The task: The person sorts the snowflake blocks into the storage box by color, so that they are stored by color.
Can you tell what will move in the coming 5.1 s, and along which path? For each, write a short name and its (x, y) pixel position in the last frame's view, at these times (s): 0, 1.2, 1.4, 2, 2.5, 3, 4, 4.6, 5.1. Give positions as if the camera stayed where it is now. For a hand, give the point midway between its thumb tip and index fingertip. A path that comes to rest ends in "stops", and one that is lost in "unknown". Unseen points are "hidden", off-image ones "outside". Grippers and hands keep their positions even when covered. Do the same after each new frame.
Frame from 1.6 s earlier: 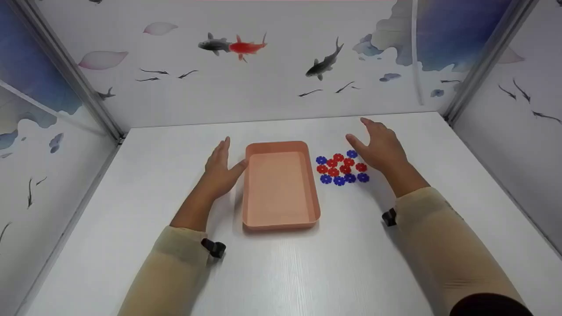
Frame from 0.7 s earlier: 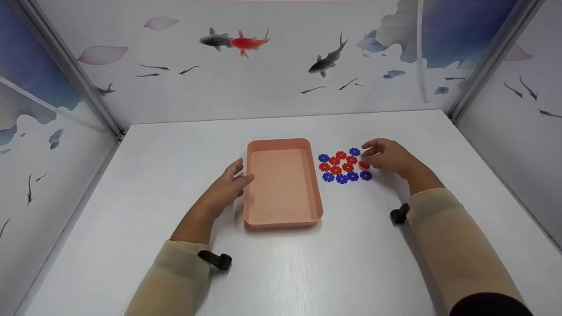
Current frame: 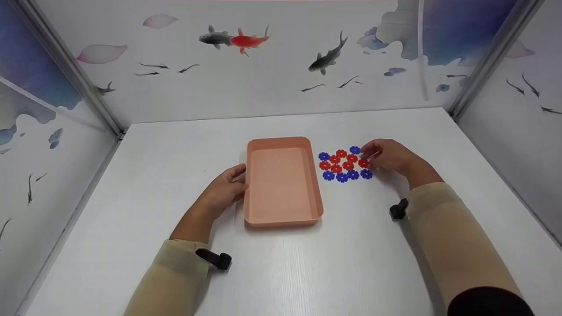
red snowflake block: (364, 163) (352, 152) (337, 148) (289, 147) (272, 140) (264, 142) (258, 154) stops
right hand: (367, 160) (354, 152) (340, 146) (294, 142) (276, 136) (266, 138) (269, 147) (268, 144) (268, 132)

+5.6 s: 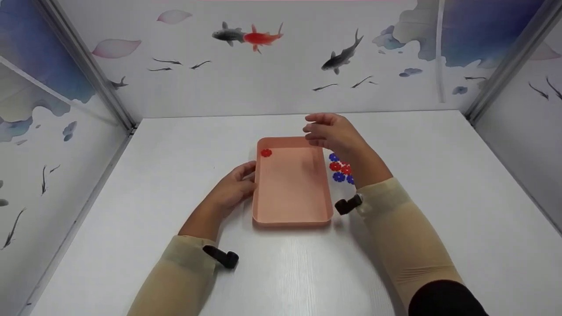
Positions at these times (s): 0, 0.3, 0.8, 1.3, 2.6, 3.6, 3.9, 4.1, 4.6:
red snowflake block: (363, 160) (363, 160) (363, 160) (363, 160) (363, 160) (368, 161) (368, 161) (367, 159) (357, 147)
right hand: (311, 125) (335, 128) (362, 133) (369, 146) (366, 161) (369, 162) (370, 160) (369, 156) (363, 142)

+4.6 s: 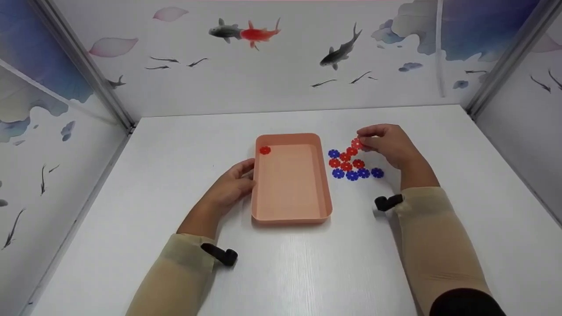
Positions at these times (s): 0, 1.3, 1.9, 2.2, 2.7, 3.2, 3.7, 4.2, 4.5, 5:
red snowflake block: (357, 143) (291, 136) (278, 135) (279, 141) (279, 150) stops
right hand: (362, 138) (298, 130) (285, 128) (286, 134) (286, 143) (287, 145) (285, 144) (282, 135) (282, 124) (314, 118)

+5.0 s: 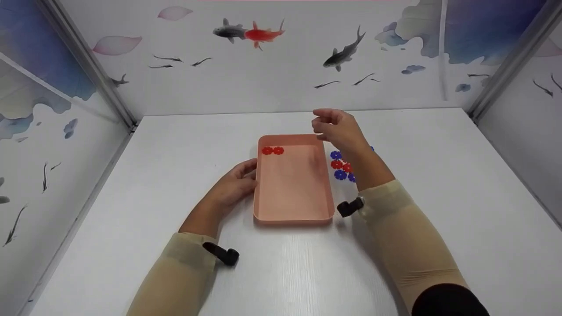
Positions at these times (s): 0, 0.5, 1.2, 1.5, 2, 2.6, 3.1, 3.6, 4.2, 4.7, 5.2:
red snowflake block: (354, 153) (354, 153) (354, 153) (354, 153) (354, 153) (354, 152) (357, 151) (358, 151) (350, 136) (327, 138) (307, 134)
right hand: (317, 119) (349, 126) (361, 137) (360, 144) (357, 149) (357, 151) (357, 151) (360, 150) (355, 133) (333, 136) (314, 133)

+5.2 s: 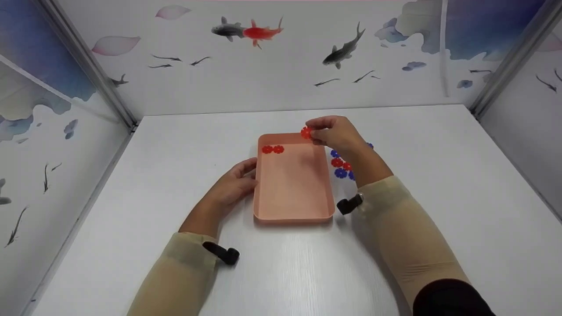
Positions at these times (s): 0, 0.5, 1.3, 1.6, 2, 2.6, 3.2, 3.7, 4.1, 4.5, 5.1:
red snowflake block: (306, 133) (292, 130) (289, 145) stops
right hand: (313, 131) (298, 127) (295, 138) (297, 140) (298, 142) (293, 134) (313, 131) (347, 138) (361, 144) (363, 156) (363, 160)

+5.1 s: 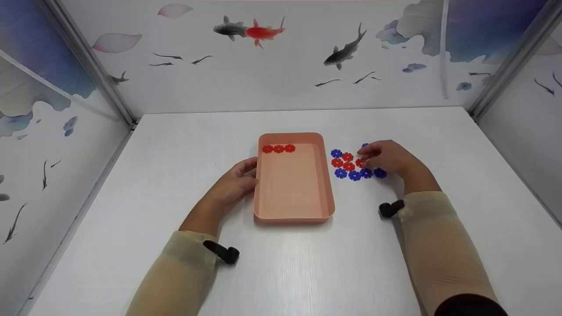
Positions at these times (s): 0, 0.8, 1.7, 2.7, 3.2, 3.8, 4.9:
red snowflake block: (361, 162) (360, 161) (360, 148) (313, 141) (300, 138) (300, 148) (301, 149)
right hand: (363, 161) (361, 162) (362, 146) (317, 134) (305, 132) (306, 138) (312, 127)

